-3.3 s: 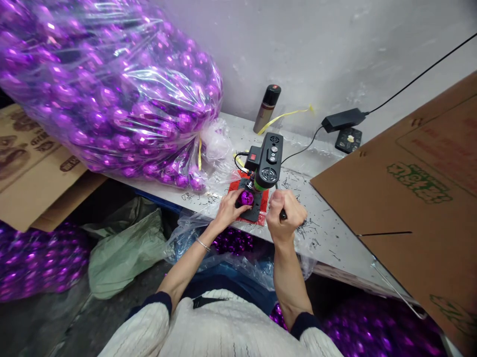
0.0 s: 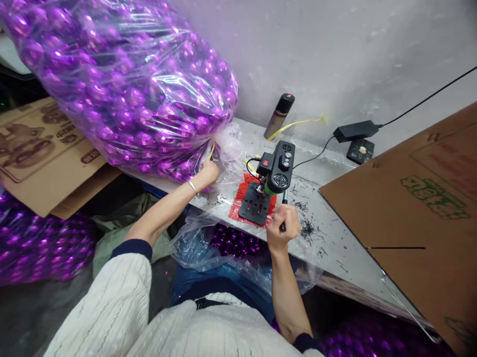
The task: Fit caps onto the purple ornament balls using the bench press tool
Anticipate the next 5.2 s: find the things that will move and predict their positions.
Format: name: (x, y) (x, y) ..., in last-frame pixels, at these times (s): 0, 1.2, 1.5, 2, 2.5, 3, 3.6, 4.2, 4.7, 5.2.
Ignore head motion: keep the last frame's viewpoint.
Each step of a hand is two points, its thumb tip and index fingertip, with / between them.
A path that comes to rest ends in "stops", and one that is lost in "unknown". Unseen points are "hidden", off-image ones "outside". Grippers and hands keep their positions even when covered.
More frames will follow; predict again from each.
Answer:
black press lever handle: (283, 224) (280, 224) (282, 224) (295, 217) (291, 221) (289, 222) (287, 224) (278, 228) (277, 228) (282, 226)
shiny purple ornament ball: hidden (220, 172) (218, 175) (245, 197) (257, 202) (256, 202) (259, 202) stops
left hand: (214, 177)/(216, 178) (225, 176)/(222, 165) (216, 173)/(216, 168) (250, 199)/(243, 189) (262, 209)/(257, 193) stops
right hand: (280, 210)/(272, 218) (278, 211)/(270, 217) (279, 211)/(270, 218) (291, 199)/(281, 211) (286, 205)/(276, 211) (283, 207)/(275, 213) (281, 209)/(274, 214) (274, 218)/(268, 222) (274, 221)/(268, 224) (281, 214)/(272, 220)

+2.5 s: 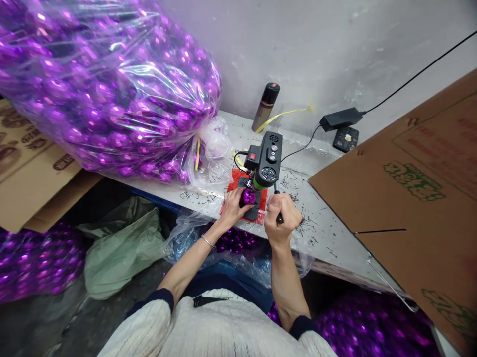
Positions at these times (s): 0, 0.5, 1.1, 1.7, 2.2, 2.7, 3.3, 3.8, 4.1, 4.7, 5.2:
black press lever handle: (279, 216) (277, 217) (276, 219) (268, 223) (267, 224) (271, 222) (272, 220) (271, 220) (270, 219) (272, 220) (281, 213)
shiny purple ornament ball: hidden hidden hidden hidden hidden hidden hidden hidden (207, 164) (210, 185) (244, 197)
left hand: (253, 205)/(247, 189) (252, 205)/(247, 189) (253, 207)/(249, 188) (254, 207)/(249, 189) (253, 208)/(249, 190) (253, 207)/(249, 188) (238, 236)/(239, 223) (203, 160)/(202, 151) (210, 167)/(213, 159) (205, 179)/(213, 181) (249, 203)/(242, 188)
right hand: (273, 200)/(264, 207) (271, 202)/(263, 209) (269, 205)/(263, 211) (264, 214)/(258, 218) (264, 216)/(258, 220) (270, 209)/(262, 216) (269, 206)/(261, 215) (267, 207)/(260, 215) (267, 207)/(260, 215) (269, 205)/(261, 213) (276, 197)/(268, 208)

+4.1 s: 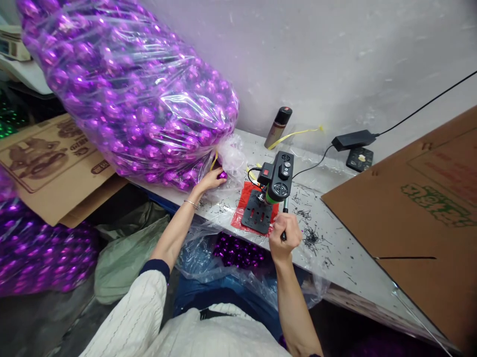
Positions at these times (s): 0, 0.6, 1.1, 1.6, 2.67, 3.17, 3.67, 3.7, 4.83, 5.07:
black press lever handle: (283, 232) (286, 233) (296, 226) (291, 230) (280, 234) (279, 233) (289, 229) (288, 230) (283, 233) (283, 233)
shiny purple ornament ball: (221, 176) (224, 195) (256, 210) (261, 210) (262, 211) (261, 210) (251, 257) (251, 258) hidden hidden
left hand: (224, 178)/(227, 171) (220, 189)/(227, 191) (261, 216)/(254, 201) (266, 218)/(260, 201) (265, 220)/(259, 203) (264, 218)/(259, 203) (254, 271)/(252, 245) (253, 272)/(251, 246) (235, 173)/(231, 165) (222, 177)/(221, 169)
right hand: (280, 219)/(273, 227) (283, 217)/(275, 225) (290, 210)/(281, 220) (286, 215)/(278, 221) (277, 228)/(270, 232) (276, 228)/(270, 231) (285, 216)/(276, 224) (284, 217)/(276, 225) (281, 220)/(273, 226) (279, 218)/(272, 226)

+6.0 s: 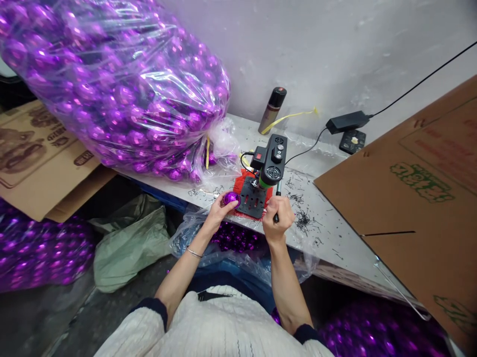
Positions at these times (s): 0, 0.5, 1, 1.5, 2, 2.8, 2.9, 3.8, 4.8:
black press lever handle: (276, 215) (276, 214) (285, 201) (285, 201) (285, 201) (285, 201) (285, 201) (285, 201) (286, 205)
shiny purple ornament ball: (230, 200) (231, 199) (245, 212) hidden hidden hidden hidden hidden hidden
shiny purple ornament ball: hidden hidden hidden hidden hidden hidden (211, 162) (235, 192) (255, 195)
left hand: (237, 202)/(232, 192) (223, 193)/(238, 197) (239, 203)/(251, 213) (223, 196)/(221, 193) (216, 166)/(215, 162) unknown
right hand: (272, 202)/(264, 208) (272, 203)/(264, 208) (256, 217)/(280, 202) (309, 316)/(307, 316) (304, 281)/(298, 281) (272, 225)/(265, 225) (273, 225)/(267, 225) (277, 227)/(277, 220) (272, 203)/(277, 191)

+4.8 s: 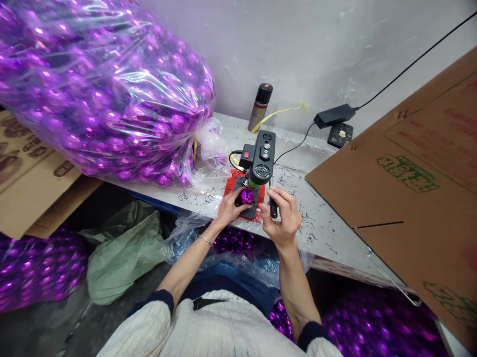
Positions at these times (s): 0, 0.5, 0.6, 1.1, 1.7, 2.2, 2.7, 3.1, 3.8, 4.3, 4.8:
black press lever handle: (274, 206) (263, 217) (263, 217) (262, 218) (277, 208) (267, 214) (265, 214) (266, 215) (267, 216) (266, 216) (270, 214)
shiny purple ornament ball: hidden hidden hidden hidden hidden hidden hidden hidden (225, 195) (241, 195) (245, 195)
left hand: (251, 205)/(247, 188) (251, 206)/(247, 189) (251, 206)/(247, 189) (251, 207)/(247, 189) (250, 208)/(244, 189) (232, 233)/(234, 225) (210, 158)/(208, 151) (226, 166)/(223, 160) (224, 192)/(226, 189) (246, 203)/(239, 189) (248, 203)/(242, 189)
right hand: (261, 205)/(264, 193) (259, 207)/(254, 212) (259, 207)/(254, 212) (259, 209)/(255, 214) (270, 195)/(261, 204) (264, 200)/(257, 208) (262, 202)/(256, 210) (262, 202)/(255, 210) (262, 201)/(255, 207) (262, 202)/(254, 207) (265, 199)/(257, 205)

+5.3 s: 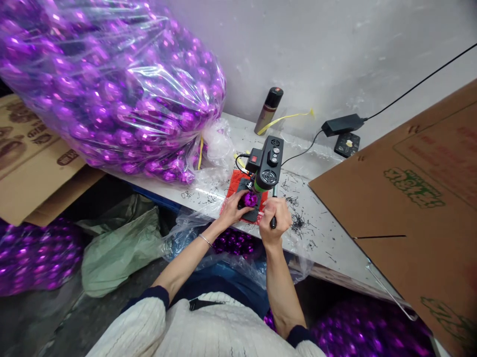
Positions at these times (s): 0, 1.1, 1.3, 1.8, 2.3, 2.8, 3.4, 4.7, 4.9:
black press lever handle: (274, 219) (266, 223) (263, 225) (274, 218) (271, 220) (270, 219) (282, 213) (268, 222) (267, 222)
shiny purple ornament ball: hidden hidden hidden hidden hidden hidden (224, 192) (250, 199) (250, 199)
left hand: (252, 208)/(249, 191) (253, 208)/(250, 192) (252, 208)/(250, 192) (239, 260)/(240, 238) (206, 160)/(208, 150) (213, 157)/(209, 147) (221, 189)/(226, 192) (254, 208)/(249, 191) (254, 207)/(249, 191)
right hand: (269, 206)/(261, 210) (264, 213)/(257, 217) (261, 214)/(255, 218) (271, 203)/(263, 213) (269, 205)/(262, 213) (268, 206)/(260, 212) (276, 196)/(267, 207) (265, 211)/(258, 215) (265, 212)/(258, 215)

